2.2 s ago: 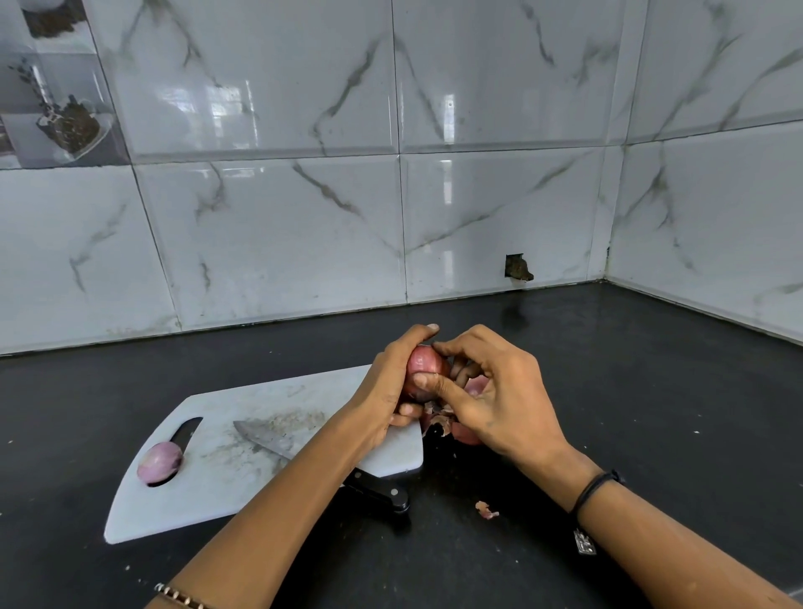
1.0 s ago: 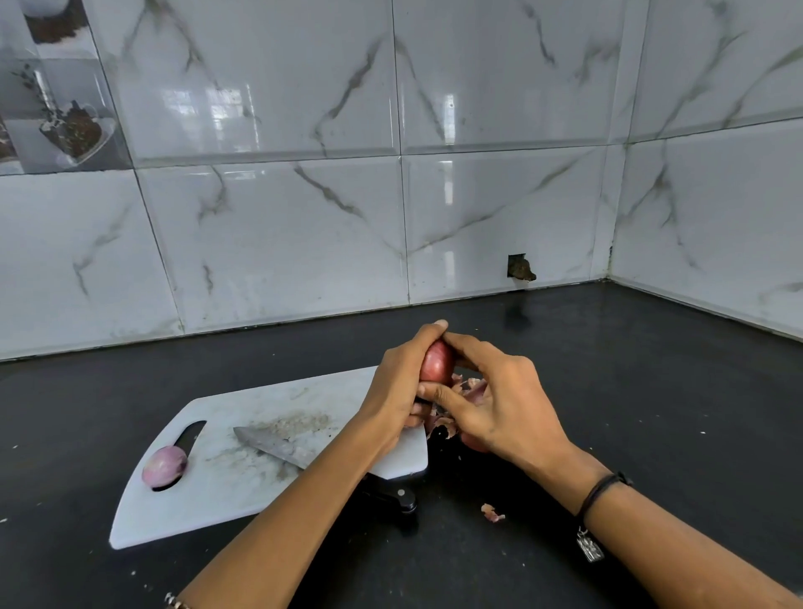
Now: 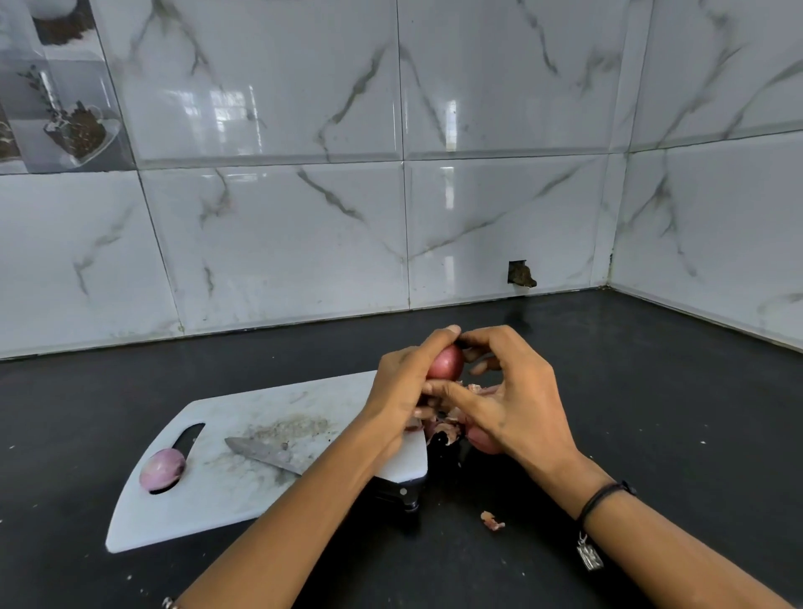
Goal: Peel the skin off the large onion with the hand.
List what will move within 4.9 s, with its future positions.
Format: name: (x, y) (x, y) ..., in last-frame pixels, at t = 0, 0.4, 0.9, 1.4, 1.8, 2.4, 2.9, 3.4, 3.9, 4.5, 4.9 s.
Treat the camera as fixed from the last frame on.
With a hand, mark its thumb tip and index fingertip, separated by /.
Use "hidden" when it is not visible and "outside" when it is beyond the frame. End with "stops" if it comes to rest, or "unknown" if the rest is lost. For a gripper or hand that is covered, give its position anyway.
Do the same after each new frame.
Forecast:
large red onion: (443, 365) (430, 374) (430, 377) (429, 373) (430, 376) (433, 374) (436, 378) (433, 368) (419, 367) (431, 376) (423, 369)
left hand: (458, 327)/(456, 362) (435, 323)/(453, 352) (439, 330)/(447, 356) (435, 325)/(446, 357) (435, 321)/(448, 362) (431, 319)/(446, 356) (425, 330)/(439, 371) (433, 327)/(451, 349) (416, 320)/(433, 347) (419, 327)/(428, 365) (413, 327)/(425, 338)
right hand: (425, 388)/(454, 340) (411, 407)/(445, 361) (411, 411)/(439, 368) (413, 403)/(452, 369) (419, 403)/(445, 371) (429, 404)/(447, 363) (432, 403)/(445, 377) (416, 402)/(452, 351) (439, 376)/(433, 358) (439, 400)/(450, 383) (451, 379)/(466, 380)

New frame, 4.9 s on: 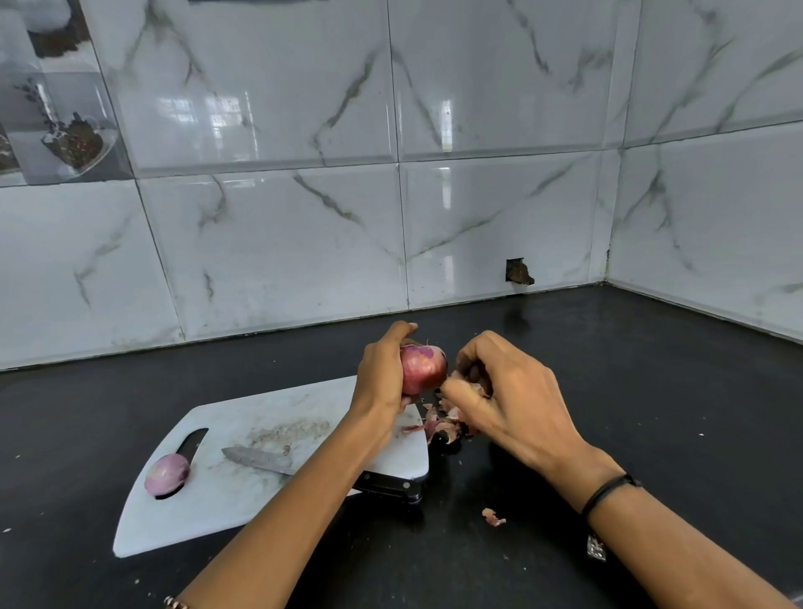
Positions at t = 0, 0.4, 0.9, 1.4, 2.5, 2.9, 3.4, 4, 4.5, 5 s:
left hand: (410, 326)/(423, 337) (417, 314)/(441, 337) (429, 318)/(448, 352) (434, 318)/(444, 362) (433, 319)/(444, 363) (441, 323)/(449, 366) (434, 319)/(446, 359) (441, 327)/(444, 371) (436, 325)/(441, 372) (427, 322)/(441, 365)
right hand: (449, 378)/(463, 378) (417, 392)/(453, 353) (409, 415)/(442, 368) (406, 423)/(434, 366) (399, 424)/(437, 368) (401, 425)/(436, 373) (401, 423)/(433, 370) (403, 425)/(443, 399) (405, 423)/(431, 377) (400, 420)/(435, 369)

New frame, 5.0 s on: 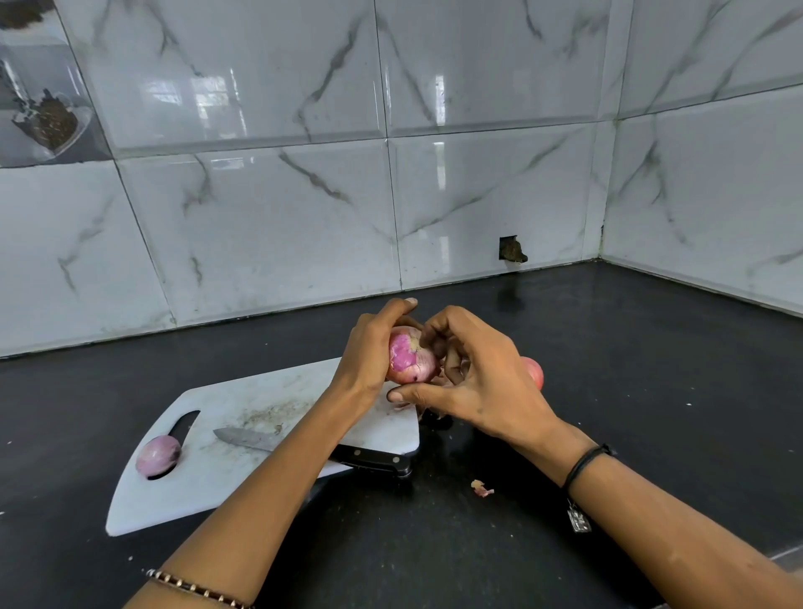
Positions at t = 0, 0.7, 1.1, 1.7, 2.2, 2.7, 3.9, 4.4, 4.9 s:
large red onion: (409, 355) (389, 343) (394, 339) (409, 341) (420, 342) stops
left hand: (416, 299)/(430, 342) (366, 300)/(383, 310) (376, 306)/(395, 336) (405, 305)/(414, 322) (418, 311)/(435, 323) (420, 306)/(439, 328) (413, 311)/(428, 331) (410, 312)/(423, 332) (410, 307)/(424, 343)
right hand: (389, 397)/(424, 346) (412, 366)/(416, 363) (439, 355)/(449, 353) (439, 340)/(439, 325) (408, 374)/(432, 337) (415, 372)/(437, 356) (407, 376)/(432, 329) (405, 373)/(431, 330) (411, 372)/(429, 347)

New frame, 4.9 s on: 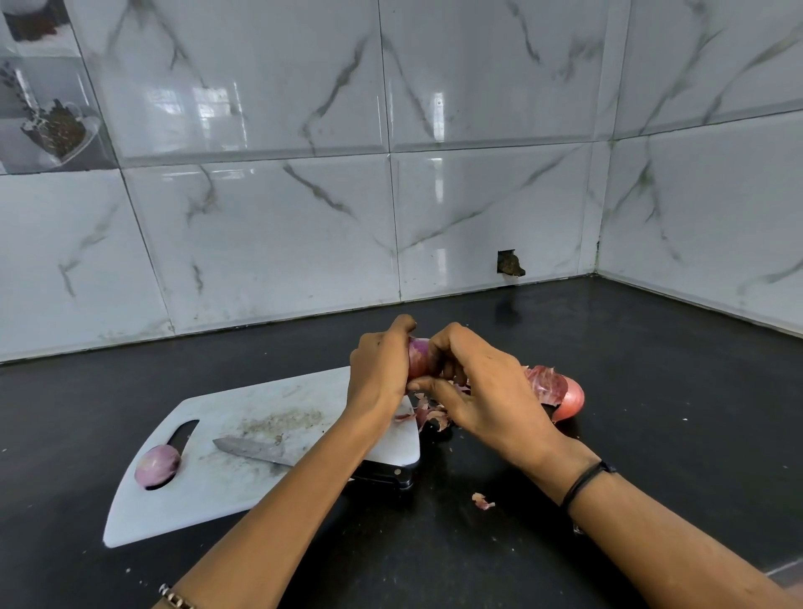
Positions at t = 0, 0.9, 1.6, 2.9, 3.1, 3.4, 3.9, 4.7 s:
large red onion: (422, 358) (422, 356) (417, 357) (419, 355) (418, 349) (413, 348) (411, 351) (436, 343)
left hand: (412, 319)/(426, 355) (413, 315)/(429, 352) (409, 318)/(422, 335) (407, 320)/(419, 357) (406, 314)/(421, 348) (407, 317)/(423, 329) (404, 311)/(427, 349) (409, 299)/(426, 350)
right hand: (412, 384)/(431, 359) (420, 384)/(437, 350) (405, 384)/(438, 340) (415, 379)/(434, 353) (413, 373)/(435, 356) (405, 377)/(435, 340) (409, 373)/(425, 326) (421, 370)/(429, 327)

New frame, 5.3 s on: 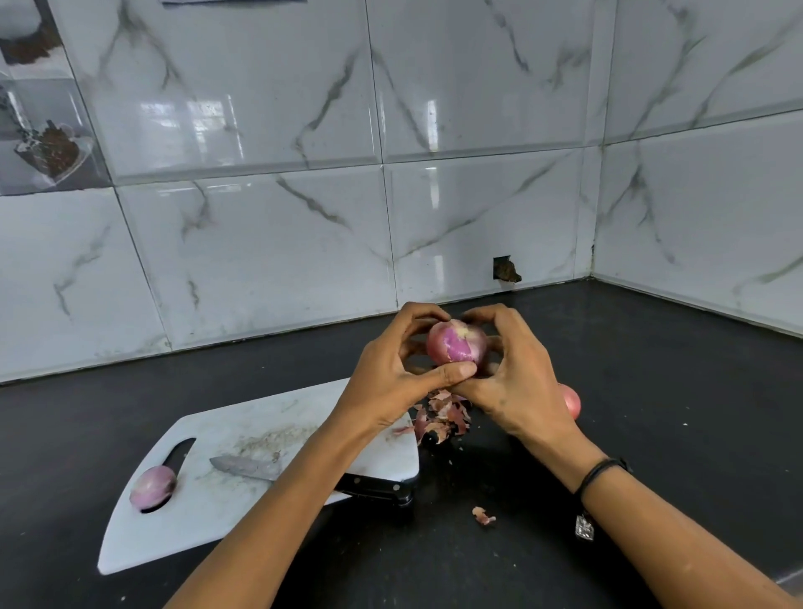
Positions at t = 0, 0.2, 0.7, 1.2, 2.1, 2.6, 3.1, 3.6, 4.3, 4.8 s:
large red onion: (455, 345) (455, 352) (459, 352) (460, 354) (458, 361) (461, 356) (466, 353) (457, 367) (460, 359) (463, 363)
left hand: (472, 369)/(450, 323) (474, 373)/(457, 334) (471, 372)/(450, 333) (461, 367)/(445, 345) (457, 376)/(446, 338) (460, 363)/(445, 337) (448, 345)/(454, 325) (437, 352)/(440, 340) (439, 363)/(438, 347) (443, 357)/(445, 341)
right hand: (436, 371)/(461, 320) (434, 376)/(458, 331) (436, 379)/(461, 341) (439, 381)/(460, 346) (434, 392)/(458, 355) (438, 381)/(458, 353) (444, 379)/(457, 350) (444, 391)/(455, 365) (445, 387)/(458, 361) (447, 384)/(461, 358)

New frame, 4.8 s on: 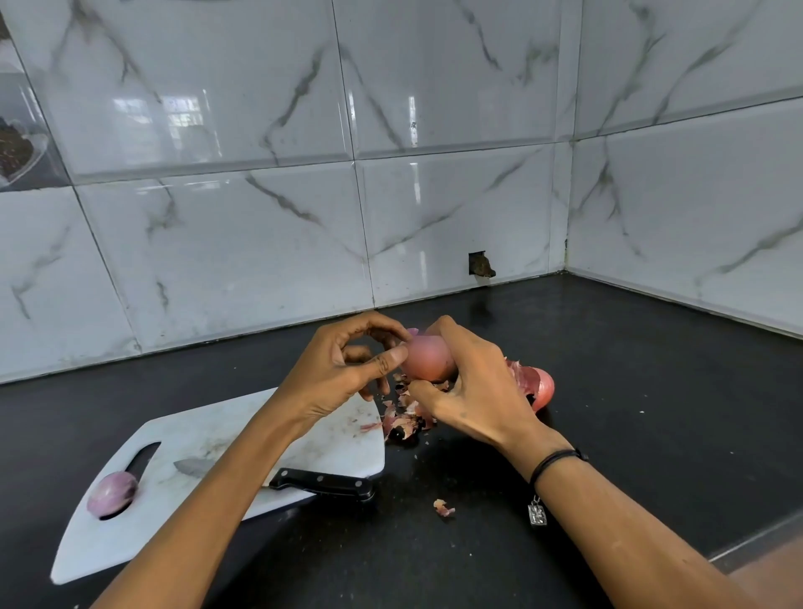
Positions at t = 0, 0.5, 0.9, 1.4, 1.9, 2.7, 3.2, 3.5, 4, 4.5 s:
large red onion: (427, 358) (426, 361) (436, 346) (410, 357) (378, 362) (388, 363) (384, 364) stops
left hand: (405, 353)/(408, 337) (399, 350)/(409, 345) (406, 341)/(411, 350) (405, 311)/(426, 332) (387, 313)/(399, 337) (397, 317)/(413, 347) (398, 323)/(410, 349) (392, 320)/(406, 349) (392, 329)/(400, 361) (393, 324)/(404, 351)
right hand: (412, 379)/(425, 353) (408, 384)/(427, 357) (415, 373)/(433, 347) (389, 388)/(401, 344) (361, 400)/(387, 349) (366, 405)/(388, 350) (362, 404)/(399, 358) (361, 403)/(391, 346) (361, 406)/(396, 361) (359, 402)/(384, 351)

